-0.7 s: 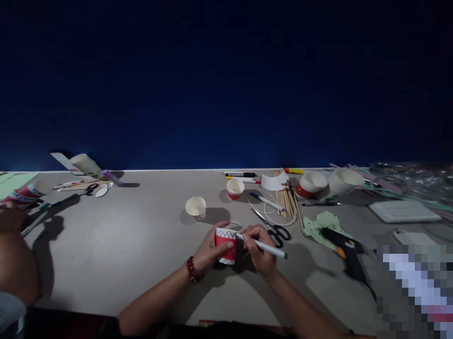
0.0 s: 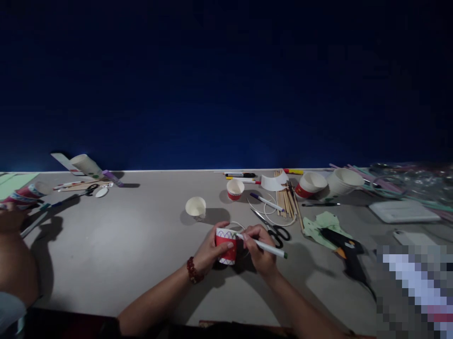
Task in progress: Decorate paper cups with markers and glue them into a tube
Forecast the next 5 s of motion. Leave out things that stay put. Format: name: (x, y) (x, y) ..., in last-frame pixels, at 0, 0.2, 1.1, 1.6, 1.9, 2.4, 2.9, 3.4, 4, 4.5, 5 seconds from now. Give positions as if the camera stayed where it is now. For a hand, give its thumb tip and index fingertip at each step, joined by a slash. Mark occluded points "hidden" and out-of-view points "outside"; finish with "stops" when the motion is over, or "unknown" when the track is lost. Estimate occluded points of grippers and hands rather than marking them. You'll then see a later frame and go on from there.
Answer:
right hand: (246, 233)/(247, 241) (249, 232)/(250, 241) (241, 241)/(240, 243) (240, 240)/(240, 242) (241, 239)/(240, 242) (241, 239)/(240, 242) (242, 238)/(240, 241) (242, 238)/(241, 241) (242, 238)/(241, 242) (244, 239)/(243, 243) (245, 236)/(244, 240)

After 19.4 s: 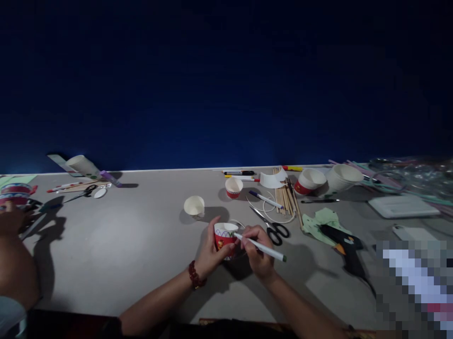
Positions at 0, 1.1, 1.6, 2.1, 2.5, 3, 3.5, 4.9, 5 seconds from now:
red paper cup with zigzag-patterned white rim: (226, 240) (226, 239) (220, 236) (221, 231) (219, 233) stops
white marker with green tip: (260, 247) (261, 252) (266, 249) (255, 243) (252, 239) stops
left hand: (233, 243)/(220, 218) (229, 239)/(221, 218) (222, 237)/(222, 214) stops
right hand: (243, 237)/(243, 240) (244, 241)/(244, 246) (249, 239)/(246, 241) (235, 233)/(237, 235) (233, 230)/(235, 234) (234, 229)/(235, 232) (234, 228)/(234, 231) (233, 230)/(233, 233) (232, 231)/(233, 235)

